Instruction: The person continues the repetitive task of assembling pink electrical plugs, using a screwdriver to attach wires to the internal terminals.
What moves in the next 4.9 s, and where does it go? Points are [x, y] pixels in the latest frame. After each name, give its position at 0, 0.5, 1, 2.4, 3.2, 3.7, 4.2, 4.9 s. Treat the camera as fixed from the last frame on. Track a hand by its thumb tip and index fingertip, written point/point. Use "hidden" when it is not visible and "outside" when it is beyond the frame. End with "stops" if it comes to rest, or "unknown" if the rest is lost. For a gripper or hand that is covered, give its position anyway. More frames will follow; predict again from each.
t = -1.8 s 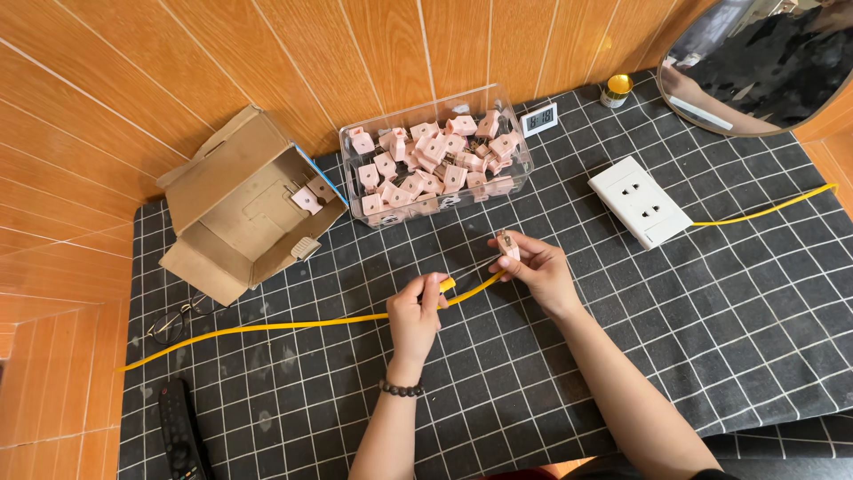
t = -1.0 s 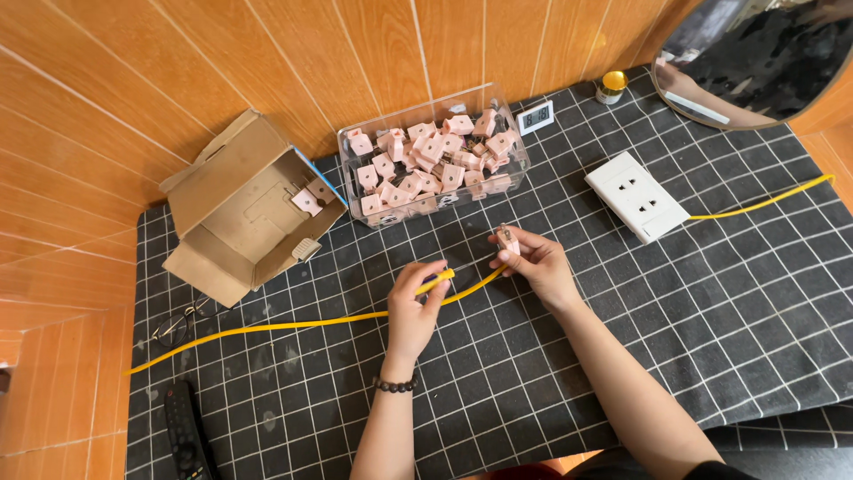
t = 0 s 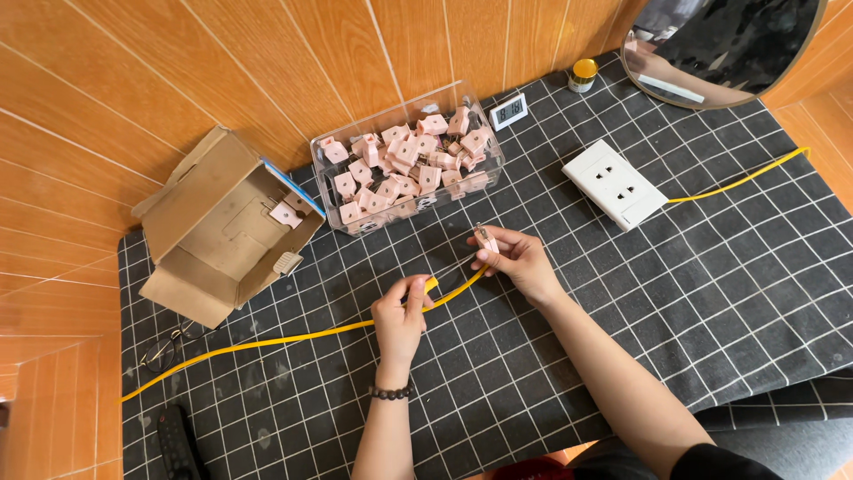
left hand: [418, 280]/[428, 278] [416, 279]/[427, 276] [423, 279]/[425, 270] [438, 288]/[432, 275] [424, 282]/[427, 274] [427, 283]/[426, 273] [437, 290]/[434, 277] [441, 293]/[438, 280]
right hand: [475, 254]/[473, 227] [477, 252]/[476, 226] [475, 254]/[475, 228] [505, 229]/[472, 222] [487, 243]/[475, 226] [501, 229]/[484, 216] [511, 228]/[478, 223] [506, 234]/[478, 223]

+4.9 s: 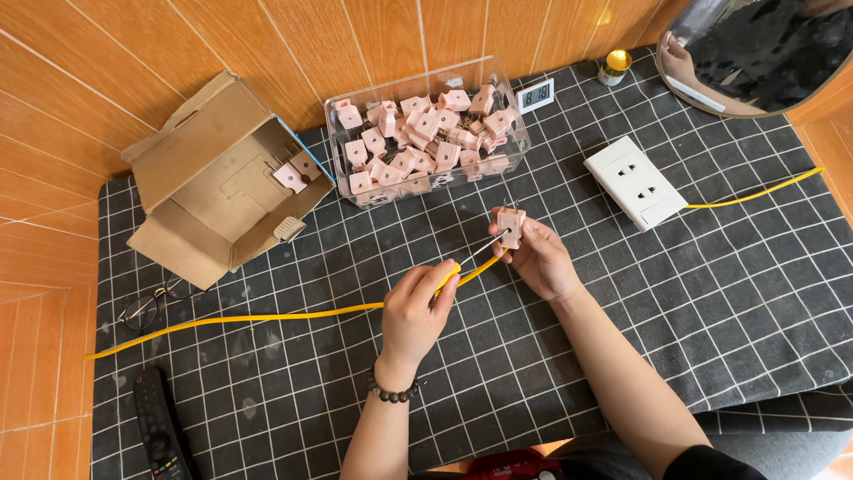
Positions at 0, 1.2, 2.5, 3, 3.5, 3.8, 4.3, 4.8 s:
yellow-handled screwdriver: [456, 268] [445, 260] [439, 262] [462, 285] [467, 290] stops
pink plug shell half: [510, 228] [508, 226] [529, 223] [537, 228] [540, 221] [538, 222] [548, 207] [572, 209]
pink plug shell half: hidden hidden [511, 227] [514, 233] [519, 229] [520, 214] [534, 196] [534, 196]
left hand: [456, 278]/[455, 263] [441, 264]/[441, 249] [430, 256]/[435, 258] [455, 290]/[457, 276] [461, 292]/[462, 280] stops
right hand: [526, 223]/[495, 209] [507, 229]/[494, 208] [504, 224]/[502, 212] [507, 225]/[508, 219] [525, 212]/[518, 208] [535, 208]/[527, 191] [544, 211]/[556, 185] [556, 215]/[579, 188]

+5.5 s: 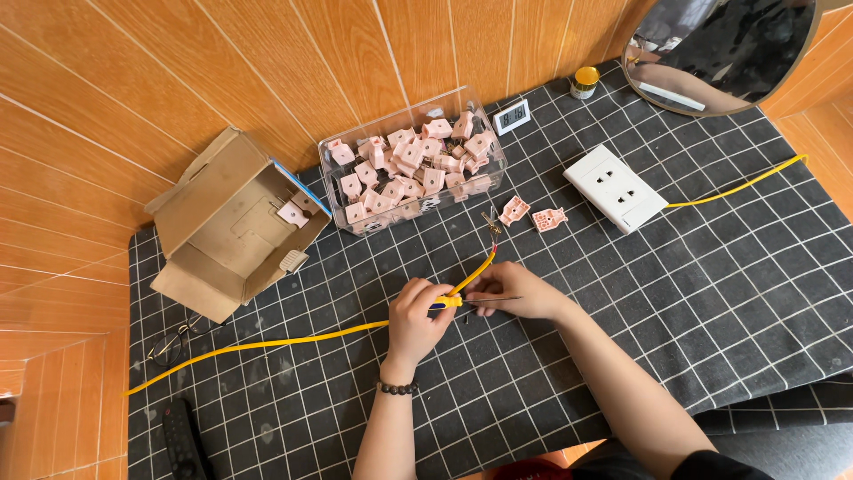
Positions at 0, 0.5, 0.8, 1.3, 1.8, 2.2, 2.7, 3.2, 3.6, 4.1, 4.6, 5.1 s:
yellow-handled screwdriver: [458, 301] [458, 300] [459, 301] [461, 300] [460, 298] [459, 297] [460, 298] [456, 296] [449, 285] [443, 283] stops
metal plug prong: [488, 223] [488, 223] [494, 223] [501, 225] [504, 227] [501, 227] [502, 234] [500, 235] [498, 241] [493, 248] stops
left hand: [454, 297]/[451, 291] [454, 296]/[451, 290] [456, 297]/[453, 291] [456, 299]/[454, 292] [454, 298]/[452, 289] [453, 298]/[451, 289] [454, 300]/[452, 290] [451, 298]/[451, 286] [449, 290]/[446, 274] [441, 288]/[441, 272] [446, 293]/[446, 279] [426, 283]/[437, 279]
right hand: [467, 301]/[465, 297] [469, 304]/[459, 302] [504, 230]/[486, 242] [495, 241]/[494, 235] [496, 240]/[504, 215] [507, 235]/[502, 220] [519, 231]/[512, 225] [517, 231]/[511, 227] [513, 237]/[506, 231] [506, 245]/[500, 239] [502, 248]/[498, 241] [495, 252]/[492, 247]

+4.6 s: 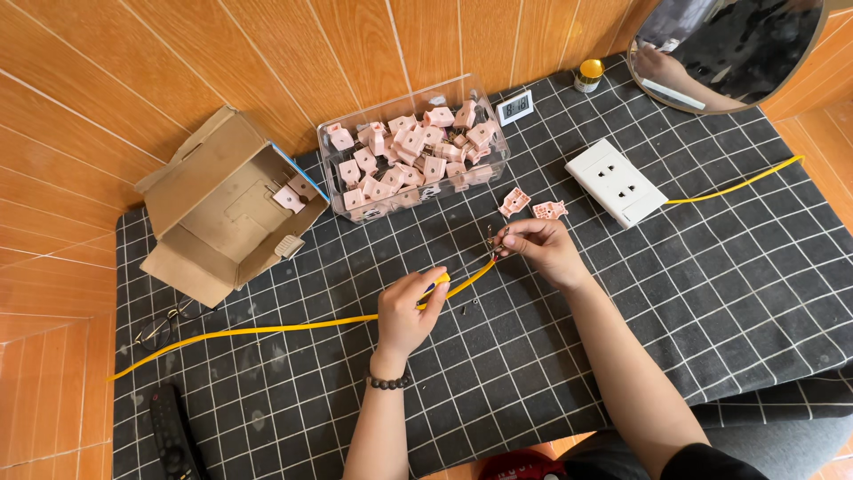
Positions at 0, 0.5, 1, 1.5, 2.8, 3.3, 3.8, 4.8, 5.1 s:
yellow-handled screwdriver: [445, 277] [441, 276] [440, 280] [461, 291] [463, 299] [459, 288] [435, 272] stops
metal plug prong: [493, 241] [493, 242] [492, 243] [484, 242] [473, 237] stops
left hand: [446, 284]/[446, 269] [426, 273]/[437, 269] [425, 267]/[437, 276] [461, 296]/[457, 284] [459, 301]/[460, 287] [466, 297]/[458, 278] [434, 278]/[433, 265] [434, 276]/[440, 270] [434, 276]/[435, 261]

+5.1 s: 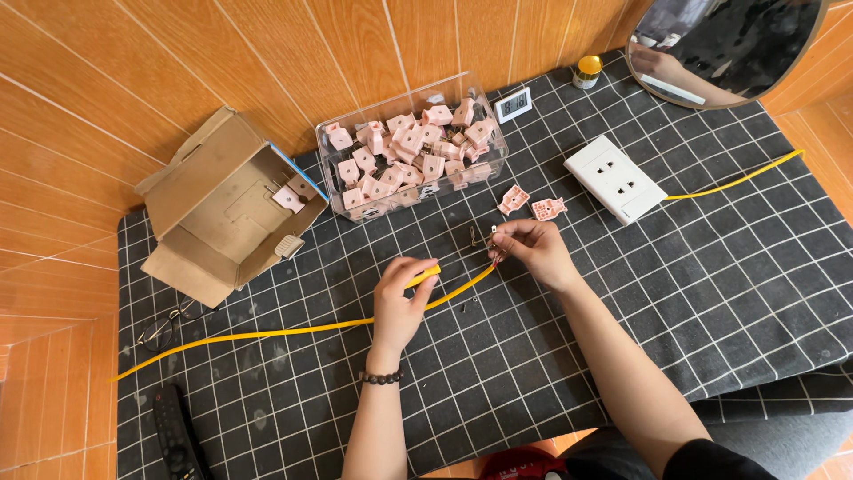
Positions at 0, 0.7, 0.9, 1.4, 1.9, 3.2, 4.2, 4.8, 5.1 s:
yellow-handled screwdriver: [437, 269] [438, 277] [441, 279] [457, 293] [428, 276] [449, 286] [444, 284] [427, 281] [433, 283]
yellow cable: [315, 328] [315, 328] [315, 326] [314, 327] [294, 320] [279, 319] stops
pink plug shell half: [548, 208] [548, 208] [548, 208] [548, 208] [548, 208] [545, 207] [539, 205] [498, 237] [477, 275]
metal plug prong: [493, 236] [491, 240] [492, 237] [500, 242] [503, 236] [469, 277] [458, 276] [450, 267] [457, 276]
left hand: [433, 275]/[434, 259] [426, 267]/[435, 281] [451, 282]/[436, 279] [458, 295]/[453, 286] [428, 275]/[425, 269] [452, 281]/[459, 275] [449, 280]/[453, 272] [438, 275]/[440, 270] [444, 278]/[448, 275]
right hand: [494, 237]/[493, 235] [491, 241]/[488, 237] [493, 238]/[490, 235] [501, 227]/[495, 235] [506, 223]/[502, 224] [515, 223]/[516, 209] [534, 211]/[539, 205] [495, 240]/[489, 233] [474, 285]/[464, 268]

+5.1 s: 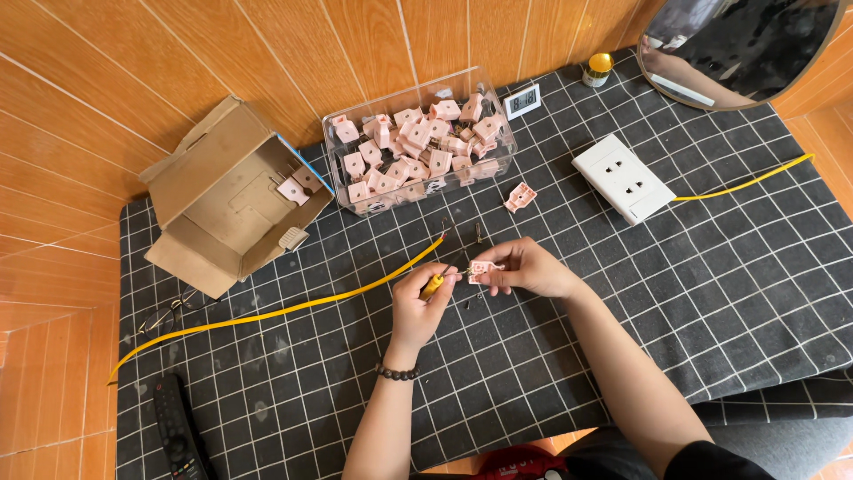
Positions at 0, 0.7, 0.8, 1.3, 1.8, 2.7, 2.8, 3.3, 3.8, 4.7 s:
yellow-handled screwdriver: [440, 279] [447, 281] [447, 281] [449, 280] [441, 258] [455, 269] stops
pink plug shell half: [484, 272] [481, 278] [480, 278] [480, 278] [506, 226] stops
metal plug prong: [464, 272] [467, 274] [467, 274] [468, 273] [499, 218] stops
left hand: [452, 274]/[455, 271] [458, 278]/[461, 275] [459, 277]/[461, 274] [457, 276]/[459, 273] [443, 271]/[440, 243] [446, 274]/[448, 269] [445, 273]/[448, 270] [432, 266]/[445, 270] [451, 269]/[448, 262] [449, 268]/[448, 264]
right hand: [481, 282]/[470, 265] [474, 289]/[464, 273] [474, 289]/[464, 274] [470, 285]/[467, 274] [501, 229]/[500, 216] stops

